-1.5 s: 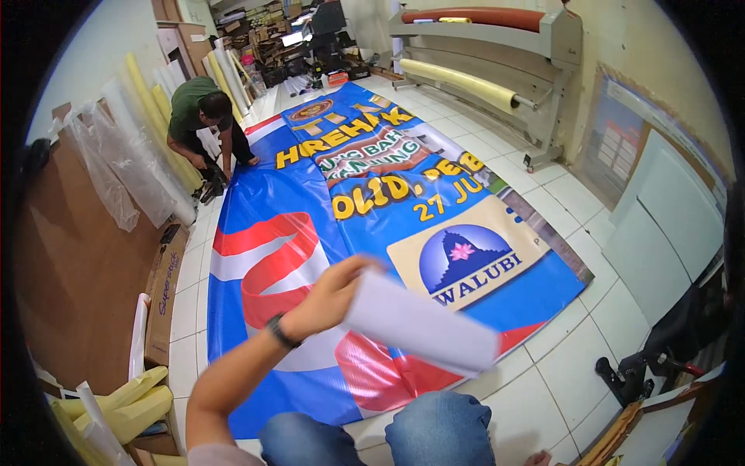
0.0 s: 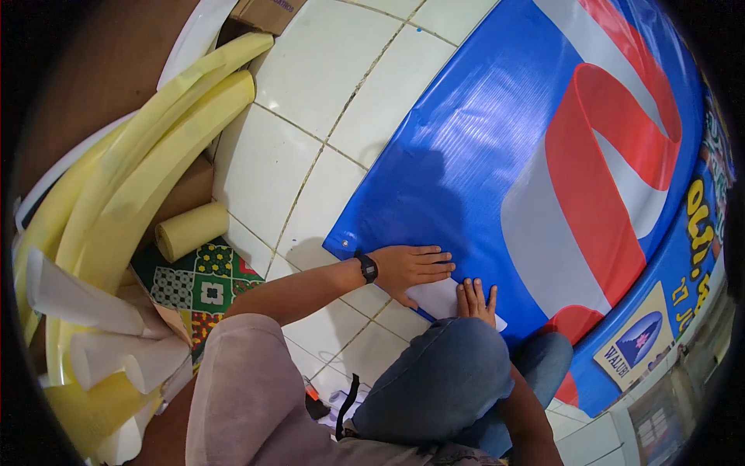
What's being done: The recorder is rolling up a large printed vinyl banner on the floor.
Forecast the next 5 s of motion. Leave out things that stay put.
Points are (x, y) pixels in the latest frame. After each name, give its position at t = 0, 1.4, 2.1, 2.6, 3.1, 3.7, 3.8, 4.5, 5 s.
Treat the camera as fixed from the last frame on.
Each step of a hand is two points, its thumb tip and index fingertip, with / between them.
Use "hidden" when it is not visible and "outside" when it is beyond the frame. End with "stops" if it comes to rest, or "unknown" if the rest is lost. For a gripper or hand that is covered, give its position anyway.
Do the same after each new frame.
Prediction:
white vinyl strip roll: (448, 301) (458, 285) (458, 295) (463, 292) (457, 277) (458, 273) (455, 273) (458, 270) (469, 275)
left hand: (414, 306)/(448, 274) (429, 283)/(448, 256) (457, 296)/(449, 269) (481, 257)/(477, 240) (367, 190)/(345, 176) (361, 173)/(346, 169) (361, 178)/(346, 171) (375, 192)/(364, 193) (355, 190)/(338, 198)
right hand: (447, 311)/(461, 285) (469, 309)/(491, 285) (471, 311)/(484, 295) (491, 288)/(508, 282) (470, 297)/(502, 276) (466, 299)/(504, 267) (466, 299)/(505, 267) (471, 298)/(506, 264) (481, 300)/(514, 270)

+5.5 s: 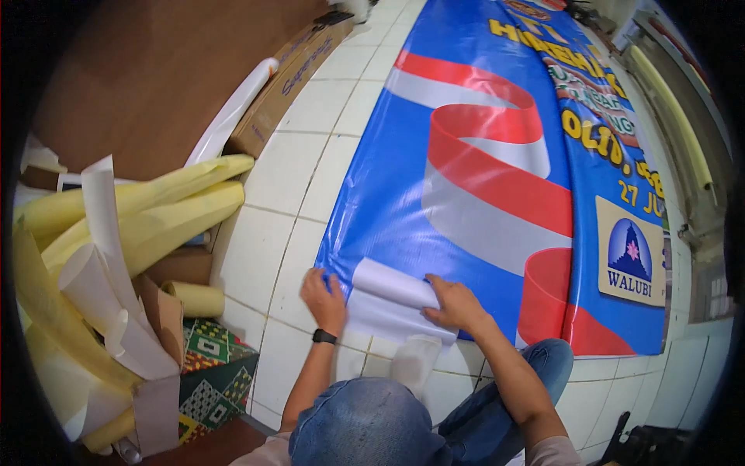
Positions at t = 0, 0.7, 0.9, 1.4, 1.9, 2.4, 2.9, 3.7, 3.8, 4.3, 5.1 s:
white vinyl strip roll: (396, 299) (377, 273) (382, 263) (387, 259) (392, 252) (393, 257) (404, 166) (419, 144) (417, 143) (418, 145) (420, 138)
left hand: (339, 278)/(328, 274) (374, 298)/(350, 276) (357, 259)/(328, 247) (358, 233)/(332, 227) (402, 241)/(379, 207) (377, 296)/(351, 268) (384, 288)/(358, 261) (388, 281)/(362, 255) (388, 280)/(362, 255) (373, 279)/(345, 262) (347, 276)/(325, 259)
right hand: (429, 311)/(430, 279) (406, 272)/(401, 242) (419, 263)/(438, 233) (428, 269)/(447, 243) (437, 249)/(456, 232) (404, 249)/(384, 265) (676, 96)/outside (573, 256)/(568, 214) (545, 255)/(545, 224) (432, 292)/(444, 280) (417, 310)/(422, 310)

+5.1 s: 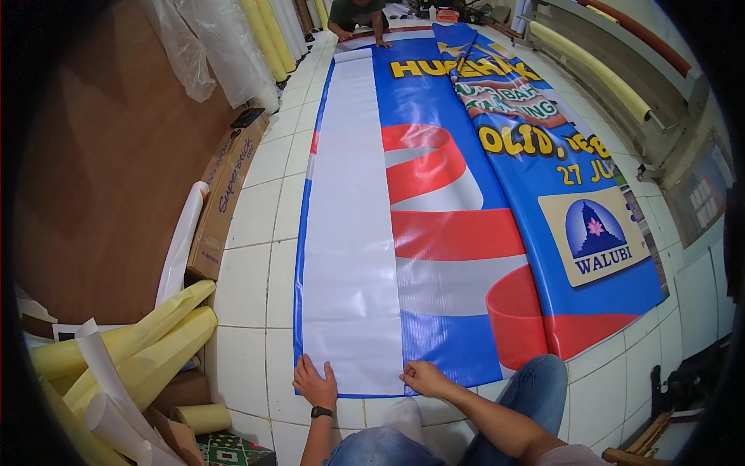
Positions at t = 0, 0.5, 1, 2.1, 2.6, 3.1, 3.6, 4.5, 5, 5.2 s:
left hand: (328, 366)/(303, 357) (318, 365)/(304, 367) (315, 367)/(305, 372) (302, 379)/(300, 383) (298, 379)/(295, 381) stops
right hand: (400, 377)/(406, 375) (403, 375)/(408, 377) (403, 377)/(408, 378) (401, 386)/(407, 386) (396, 387)/(402, 382) (397, 391)/(390, 376) stops

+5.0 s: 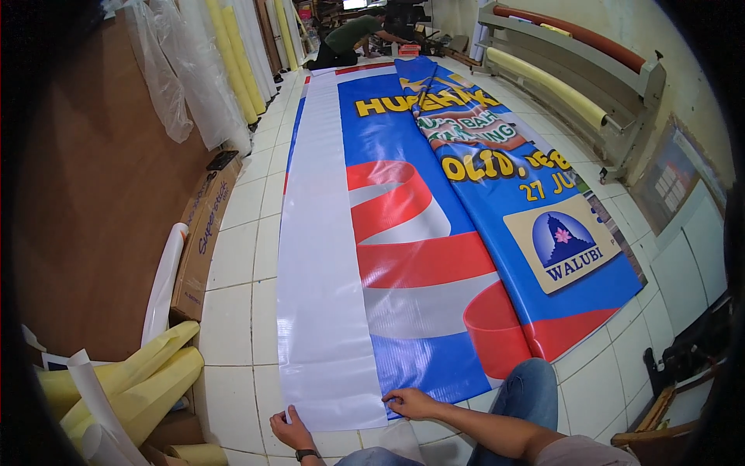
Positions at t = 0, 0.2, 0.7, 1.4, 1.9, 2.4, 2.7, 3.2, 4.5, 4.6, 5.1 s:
right hand: (389, 406)/(384, 400) (389, 406)/(384, 400) (389, 407)/(385, 401) (389, 405)/(384, 399) (440, 341)/(456, 293) (507, 394)/(563, 318) (499, 400)/(569, 324) (490, 398)/(553, 319) outside outside unknown

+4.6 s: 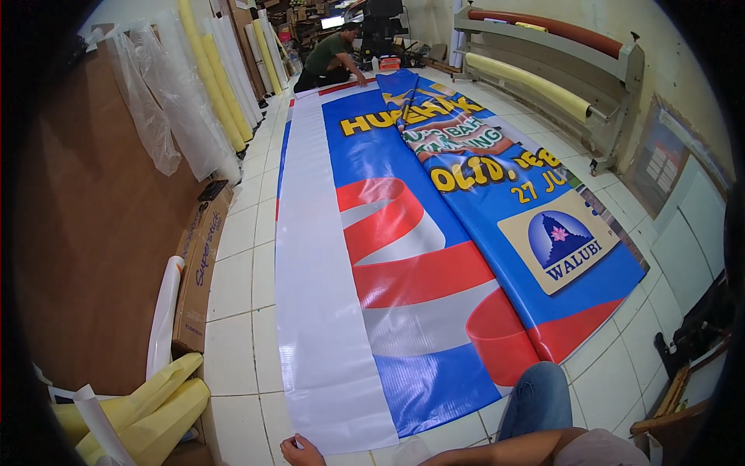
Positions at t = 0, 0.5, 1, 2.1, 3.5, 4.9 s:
white vinyl strip roll: (312, 263) (313, 261) (311, 264) (311, 264) (312, 266) (329, 334)
left hand: (299, 435)/(297, 441) (299, 433)/(297, 438) (299, 436)/(297, 441) (299, 436)/(298, 441) (295, 436)/(294, 442) (309, 431)/(304, 425)

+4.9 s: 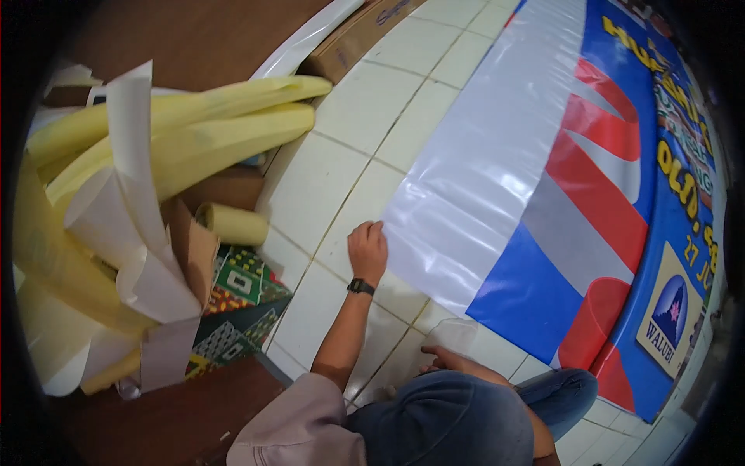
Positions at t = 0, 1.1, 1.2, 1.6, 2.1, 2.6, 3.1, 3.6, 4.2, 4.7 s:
white vinyl strip roll: (483, 163) (505, 113) stops
left hand: (378, 235)/(379, 225) (375, 237)/(367, 231) (373, 237)/(365, 231) (373, 237)/(365, 230) (373, 237)/(364, 227) (373, 239)/(366, 227) (373, 238)/(368, 227) (372, 238)/(368, 228) stops
right hand: (424, 372)/(425, 350) (409, 374)/(403, 355) (411, 373)/(400, 352) (408, 373)/(398, 354) (409, 368)/(397, 352) (408, 376)/(398, 356) (411, 372)/(400, 354) (410, 374)/(400, 352) (412, 352)/(418, 332) (448, 311)/(471, 286)

